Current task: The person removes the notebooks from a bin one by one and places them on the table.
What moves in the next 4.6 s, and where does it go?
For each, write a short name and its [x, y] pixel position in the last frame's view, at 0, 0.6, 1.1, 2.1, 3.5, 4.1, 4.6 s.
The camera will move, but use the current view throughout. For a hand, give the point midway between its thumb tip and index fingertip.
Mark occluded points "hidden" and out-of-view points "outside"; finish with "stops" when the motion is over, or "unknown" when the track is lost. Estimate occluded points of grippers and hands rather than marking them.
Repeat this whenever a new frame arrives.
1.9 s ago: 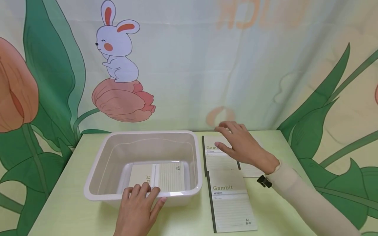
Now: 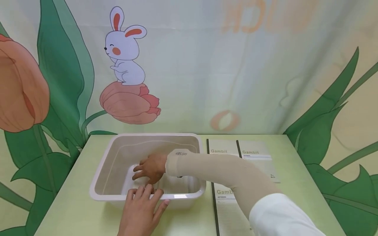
cream Gambit notebook with dark spine: [164, 183] [164, 182] [164, 183] [150, 183] [262, 159] [277, 197] [272, 203]
right hand: [141, 176] [143, 179] [144, 177] [138, 158] [256, 138] [258, 164] [250, 169]

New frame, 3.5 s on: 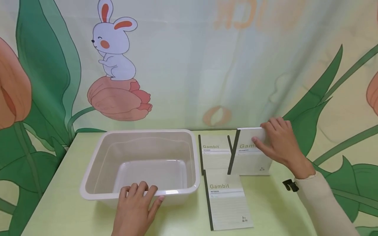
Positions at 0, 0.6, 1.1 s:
cream Gambit notebook with dark spine: [252, 152] [266, 187] [262, 193]
right hand: [246, 132] [248, 157] [240, 163]

